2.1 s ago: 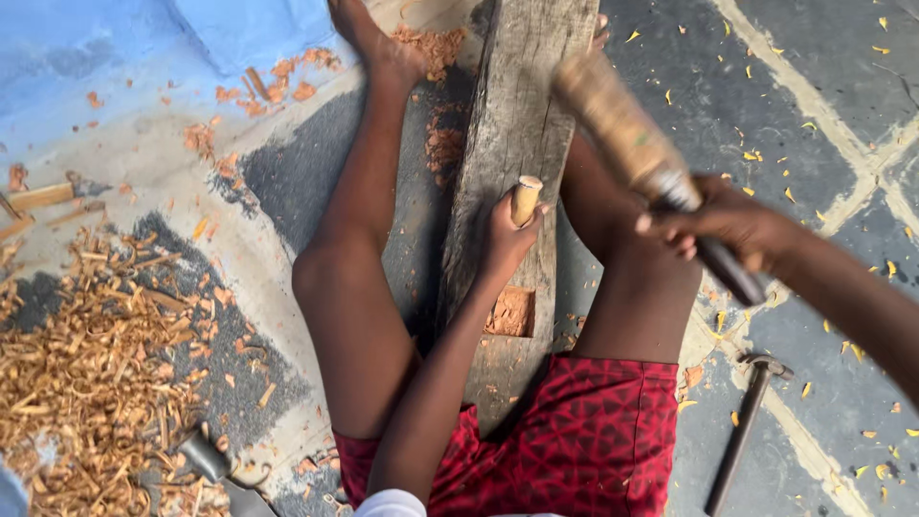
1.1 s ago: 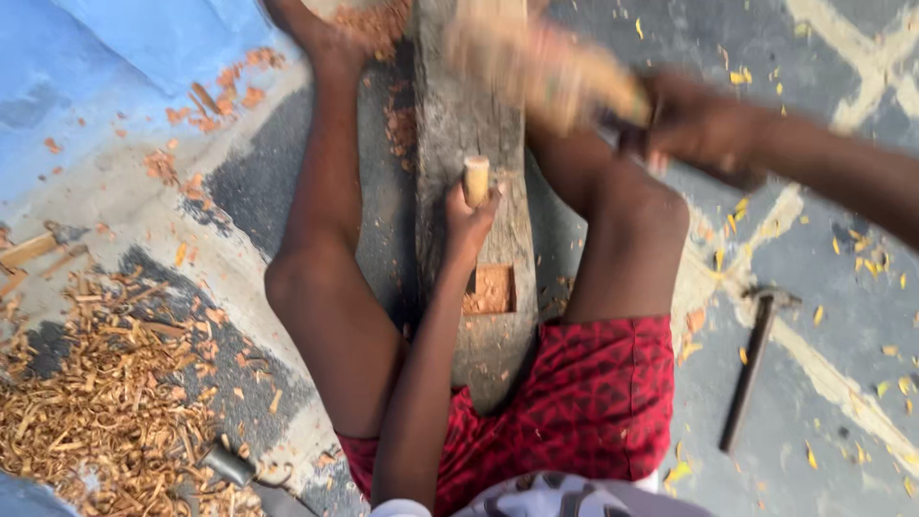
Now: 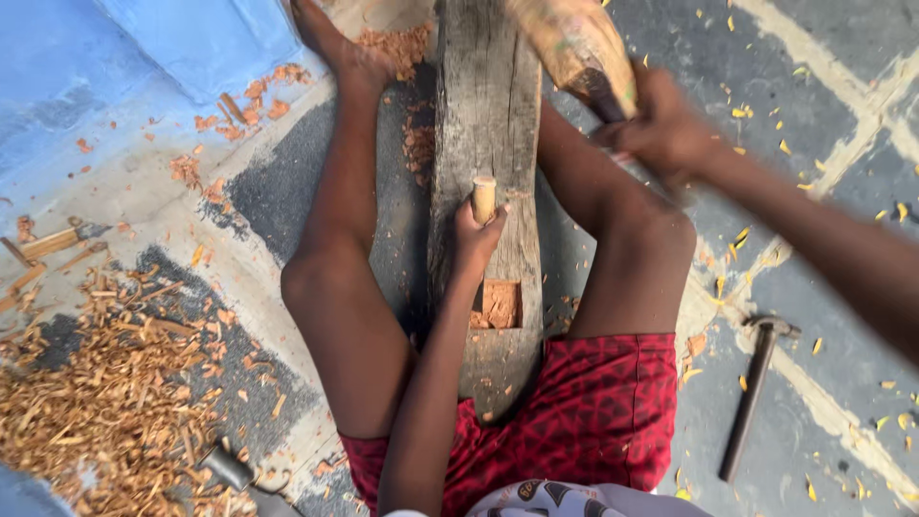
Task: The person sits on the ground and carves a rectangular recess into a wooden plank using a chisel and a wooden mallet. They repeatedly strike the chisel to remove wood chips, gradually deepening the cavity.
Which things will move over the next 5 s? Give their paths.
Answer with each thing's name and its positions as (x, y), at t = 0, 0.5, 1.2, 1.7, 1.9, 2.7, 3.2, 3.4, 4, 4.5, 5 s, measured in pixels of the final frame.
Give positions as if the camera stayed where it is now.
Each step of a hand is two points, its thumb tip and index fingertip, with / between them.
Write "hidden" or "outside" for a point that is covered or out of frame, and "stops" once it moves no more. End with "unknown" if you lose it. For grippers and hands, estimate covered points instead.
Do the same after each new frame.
wooden mallet: (600, 79) (597, 79) (554, 167) (525, 243) (520, 250) (515, 249) (518, 243) (520, 235) (527, 239) (533, 241) (538, 250)
wooden-handled chisel: (482, 225) (480, 223) (479, 220) (433, 313) (400, 292) (457, 265) (468, 247) (463, 242) (445, 237) (454, 227) (460, 232)
left hand: (511, 200)/(499, 199) (509, 200)/(497, 198) (509, 190)/(494, 194) (456, 291)/(447, 298) (415, 260)/(406, 279) (478, 251)/(472, 252) (497, 209)/(484, 213) (482, 214)/(472, 210) (460, 193)/(447, 201) (468, 177)/(466, 185) (485, 199)/(476, 203)
right hand: (602, 155)/(602, 110) (593, 166)/(586, 119) (587, 219)/(575, 189) (549, 297)/(542, 258) (543, 300)/(542, 259) (532, 299)/(540, 261) (525, 286)/(525, 263) (522, 274)/(518, 258) (531, 279)/(537, 270) (541, 283)/(538, 262) (545, 291)/(537, 263)

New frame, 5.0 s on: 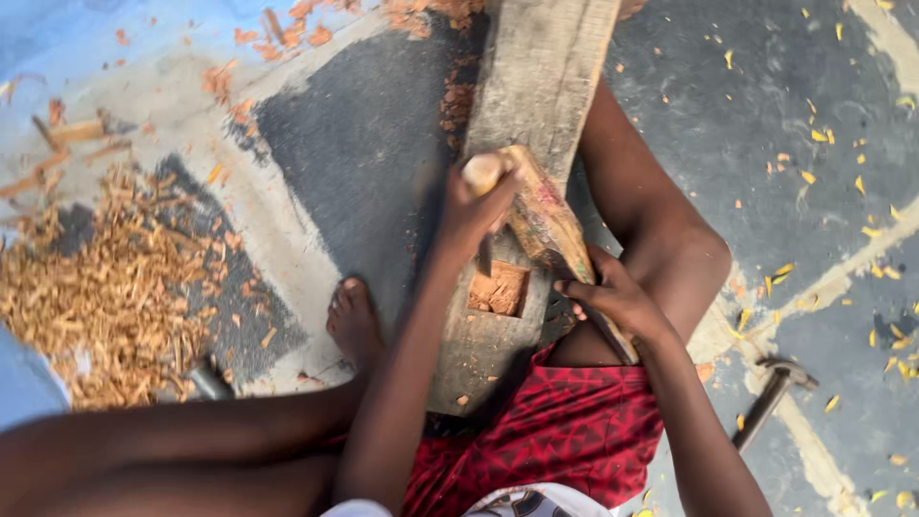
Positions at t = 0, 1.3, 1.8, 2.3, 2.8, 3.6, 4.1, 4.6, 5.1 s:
wooden mallet: (561, 244) (596, 331) (532, 330) outside (662, 332) (632, 352) (625, 355) (610, 278) (492, 176)
wooden-handled chisel: (482, 208) (486, 248) (497, 247) (510, 246) (500, 277) (495, 275) (481, 367) (433, 263) (432, 292)
left hand: (517, 179)/(507, 181) (515, 246)/(506, 238) (526, 245)/(519, 224) (537, 239)/(526, 223) (530, 268)/(516, 263) (521, 267)/(503, 266) (504, 367)/(489, 374) (470, 281)/(495, 261) (462, 304)/(465, 290)
right hand: (558, 290)/(557, 257) (577, 439)/(587, 414) (545, 421)/(542, 378) (693, 479)/(725, 425) (634, 423)/(642, 416) (600, 419)/(603, 416) (599, 433)/(598, 420) (583, 355)/(582, 341) (506, 245)/(500, 218)

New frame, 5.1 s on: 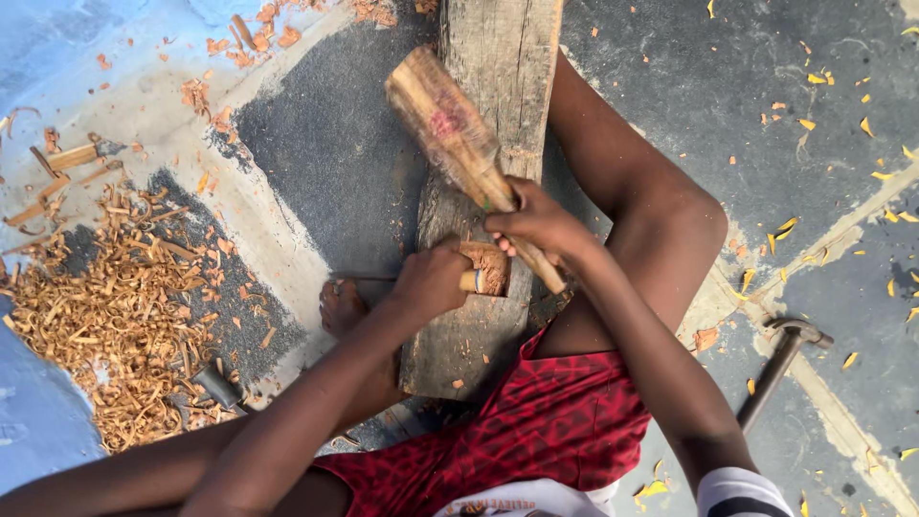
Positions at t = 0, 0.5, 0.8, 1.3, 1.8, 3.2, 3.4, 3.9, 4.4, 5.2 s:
wooden mallet: (468, 158) (472, 198) (473, 187) (505, 165) (507, 163) (629, 206) (636, 211) (678, 171) (864, 129) (655, 153)
wooden-handled chisel: (424, 280) (425, 278) (415, 245) (69, 286) (44, 241) (495, 155) (527, 191) (539, 178) stops
left hand: (454, 290)/(456, 276) (458, 279)/(465, 275) (451, 245)/(450, 224) (133, 244)/(132, 224) (136, 239)/(166, 195) (555, 182)/(530, 190) (549, 218)/(542, 202) (550, 202)/(564, 184) (537, 198)/(560, 187) (549, 185)/(560, 166)
right hand: (488, 226)/(482, 200) (488, 252)/(488, 226) (485, 237)/(481, 212) (499, 215)/(503, 201) (506, 199)/(515, 193) (661, 201)/(661, 197) (671, 210)/(658, 192) (736, 167)/(711, 148) outside (674, 228)/(681, 202)

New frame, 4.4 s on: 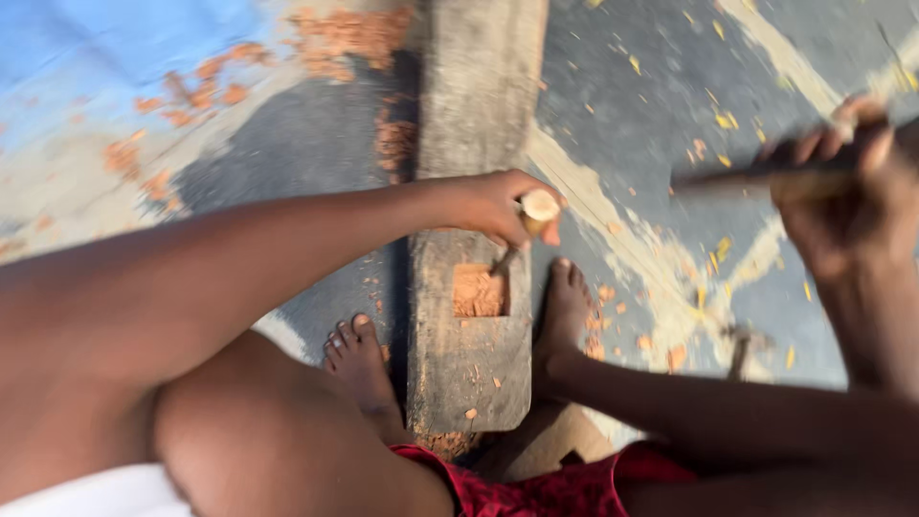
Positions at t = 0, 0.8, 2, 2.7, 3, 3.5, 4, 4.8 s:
wooden mallet: (797, 175) (634, 203) (628, 197) (710, 98) (609, 168) (591, 192) (591, 193) (672, 55)
wooden-handled chisel: (524, 230) (515, 226) (512, 220) (516, 205) (516, 207) (510, 211) (505, 215) (505, 208)
left hand: (525, 250)/(546, 238) (527, 233)/(534, 215) (530, 223)/(521, 200) (522, 220)/(498, 208) (525, 216)/(507, 197) (521, 217)/(508, 202) (516, 214)/(503, 199) (517, 212)/(501, 193)
right hand: (865, 142)/(845, 150) (662, 271)/(661, 246) (629, 249)/(646, 236) (677, 179)/(683, 141) (592, 211)/(608, 195) (585, 233)/(599, 220) (585, 233)/(592, 215) (642, 167)/(655, 121)

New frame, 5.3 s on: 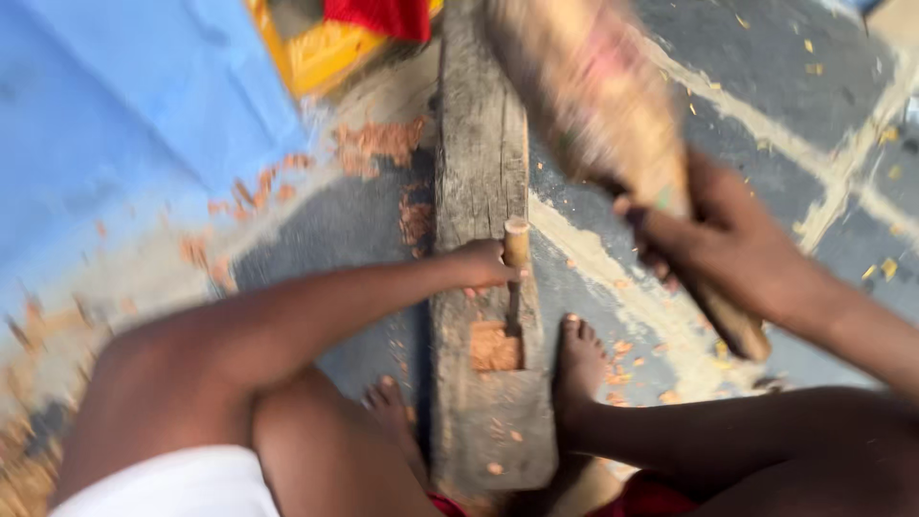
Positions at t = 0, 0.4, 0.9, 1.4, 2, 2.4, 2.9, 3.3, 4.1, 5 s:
wooden mallet: (625, 136) (608, 267) (589, 246) (577, 260) (581, 246) (634, 125) (658, 110) (570, 251) (606, 227) (731, 172)
wooden-handled chisel: (515, 270) (514, 282) (514, 277) (514, 280) (512, 281) (515, 271) (546, 281) (534, 294) (532, 289) (521, 275)
left hand: (525, 276)/(509, 268) (526, 275)/(510, 257) (528, 276)/(517, 261) (523, 277)/(512, 266) (516, 283)/(516, 275) (521, 275)/(508, 269) (552, 285)/(534, 276) (565, 281)/(557, 271) (549, 298)/(550, 290) (537, 272)/(533, 257)
right hand: (629, 223)/(637, 192) (610, 303)/(611, 276) (591, 283)/(595, 269) (580, 299)/(588, 274) (592, 283)/(584, 242) (624, 241)/(635, 195) (621, 198)/(634, 147) (612, 315)/(609, 268) (604, 261)/(622, 250) (691, 185)/(691, 175)

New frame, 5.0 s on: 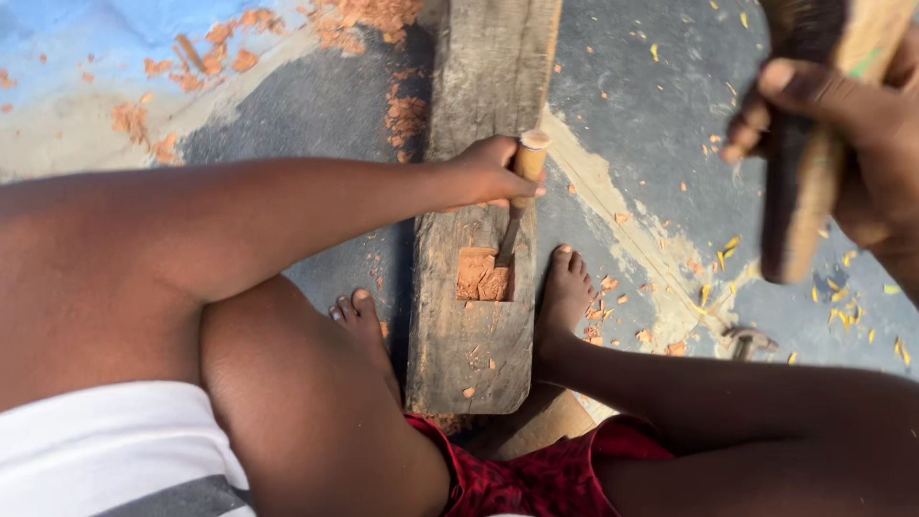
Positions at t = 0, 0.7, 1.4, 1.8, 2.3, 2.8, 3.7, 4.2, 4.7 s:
wooden mallet: (826, 93) (785, 82) (623, 190) (874, 63) (734, 89) (666, 102) (610, 192) (651, 155) (661, 257)
wooden-handled chisel: (521, 192) (525, 195) (519, 206) (521, 197) (523, 195) (524, 195) (527, 202) (531, 203) (548, 322)
left hand: (541, 192)/(537, 173) (550, 198)/(530, 184) (541, 194)/(519, 203) (541, 196)/(515, 201) (545, 204)/(525, 196) (548, 200)/(529, 192) (549, 210)/(530, 195) (569, 195)/(567, 163) (523, 346)/(551, 334)
right hand: (768, 106)/(770, 92) (712, 161)/(724, 145) (633, 221)/(641, 201) (765, 113)/(785, 86) (697, 176)/(690, 124) (674, 207)/(673, 150) (611, 238)/(614, 209) (633, 190)/(636, 192) (653, 291)/(660, 285)

